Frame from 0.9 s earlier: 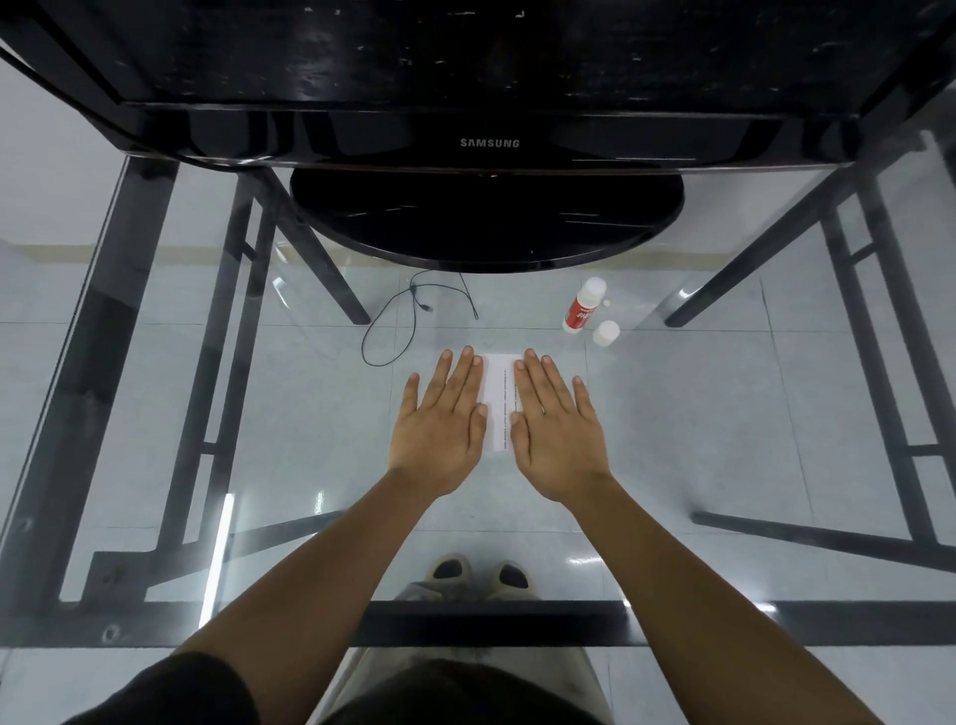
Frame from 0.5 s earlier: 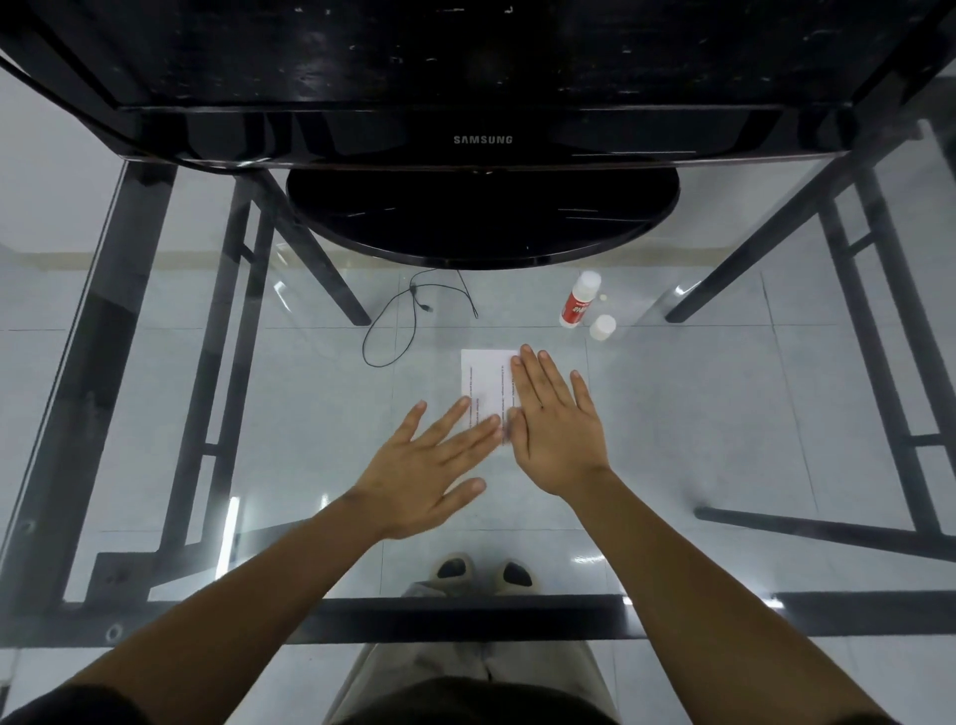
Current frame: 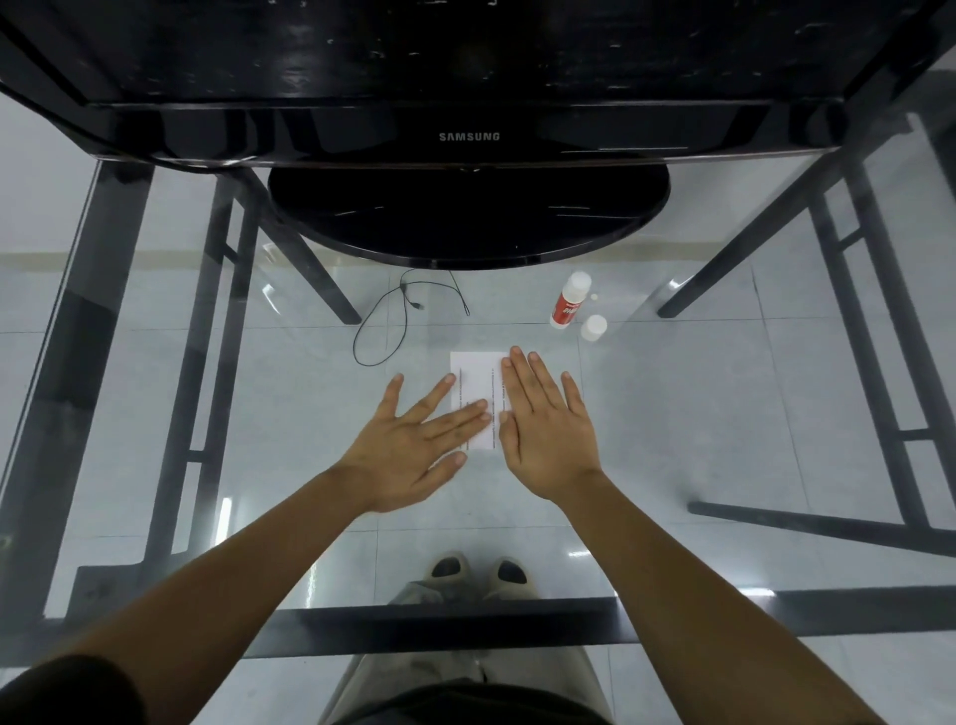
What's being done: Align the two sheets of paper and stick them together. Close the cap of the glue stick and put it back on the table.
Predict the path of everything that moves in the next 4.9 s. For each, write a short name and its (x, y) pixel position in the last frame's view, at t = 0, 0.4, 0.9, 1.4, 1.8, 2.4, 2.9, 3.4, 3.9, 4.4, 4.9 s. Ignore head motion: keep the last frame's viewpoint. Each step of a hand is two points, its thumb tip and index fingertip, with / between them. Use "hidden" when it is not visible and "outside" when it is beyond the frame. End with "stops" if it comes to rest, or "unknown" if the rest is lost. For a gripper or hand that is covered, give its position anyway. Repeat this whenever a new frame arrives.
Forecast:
red and white glue stick: (569, 302) (569, 302) (569, 302) (569, 302) (569, 302) (569, 302) (572, 295) (533, 253) (482, 176) (454, 157) (473, 214)
left hand: (461, 445)/(485, 402) (471, 441)/(495, 398) (474, 423)/(492, 376) (468, 397)/(456, 348) (467, 397)/(449, 349) (495, 350)/(474, 305) (574, 312)/(558, 292) (516, 274)/(490, 254) (420, 204)/(443, 225) (448, 261)/(404, 277) (417, 235)/(457, 332)
right hand: (504, 409)/(511, 357) (507, 409)/(512, 357) (505, 408)/(509, 356) (503, 407)/(513, 355) (506, 406)/(521, 352) (560, 413)/(588, 366) (578, 413)/(605, 370) (597, 283)/(595, 267) (494, 111)/(474, 168) (469, 74)/(448, 153) (488, 158)/(471, 183)

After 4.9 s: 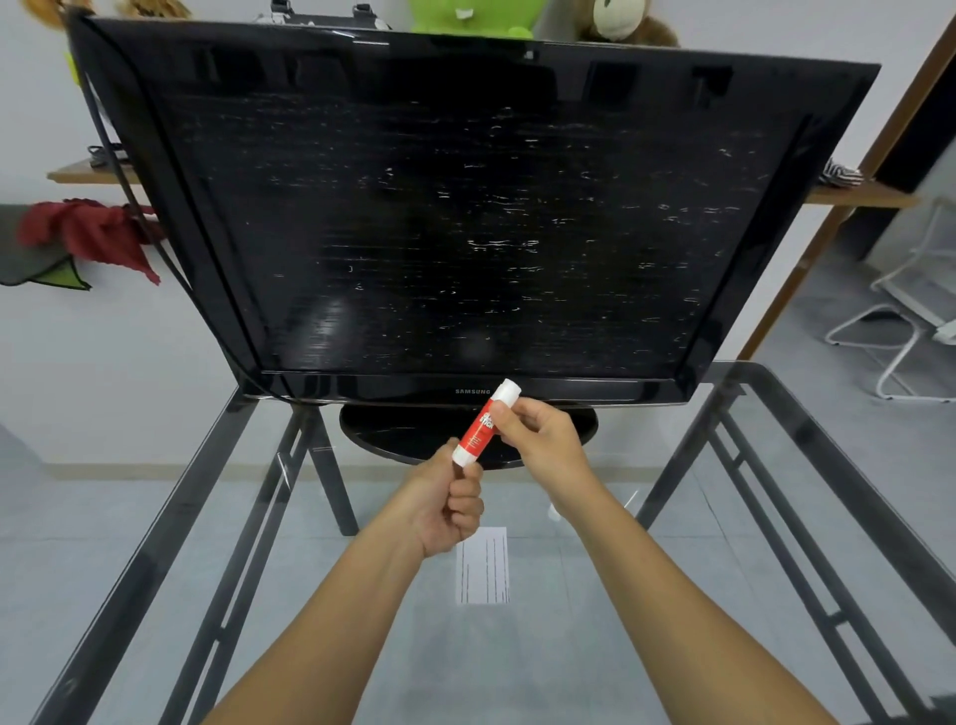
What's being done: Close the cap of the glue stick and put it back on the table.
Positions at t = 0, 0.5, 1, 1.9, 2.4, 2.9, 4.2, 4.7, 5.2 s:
red and white glue stick: (484, 425) (484, 415) (497, 414) (494, 414) (499, 422) (483, 441) (496, 466) (506, 481) (537, 492)
white glue stick cap: (554, 513) (554, 513) (554, 513) (554, 513) (554, 513) hidden (539, 438) (540, 452) (543, 478)
left hand: (456, 435)/(476, 473) (458, 439)/(478, 473) (466, 432)/(480, 453) (469, 423)/(488, 460) (499, 452)/(484, 442) (478, 476)/(460, 467) (480, 502)/(465, 474) (499, 512)/(486, 497) (478, 560)/(480, 537)
right hand: (490, 406)/(483, 414) (497, 394)/(485, 401) (505, 392)/(493, 400) (504, 394)/(491, 402) (521, 400)/(505, 408) (558, 517)/(553, 480) (546, 446)/(541, 421) (528, 470)/(530, 449) (529, 493)/(532, 479)

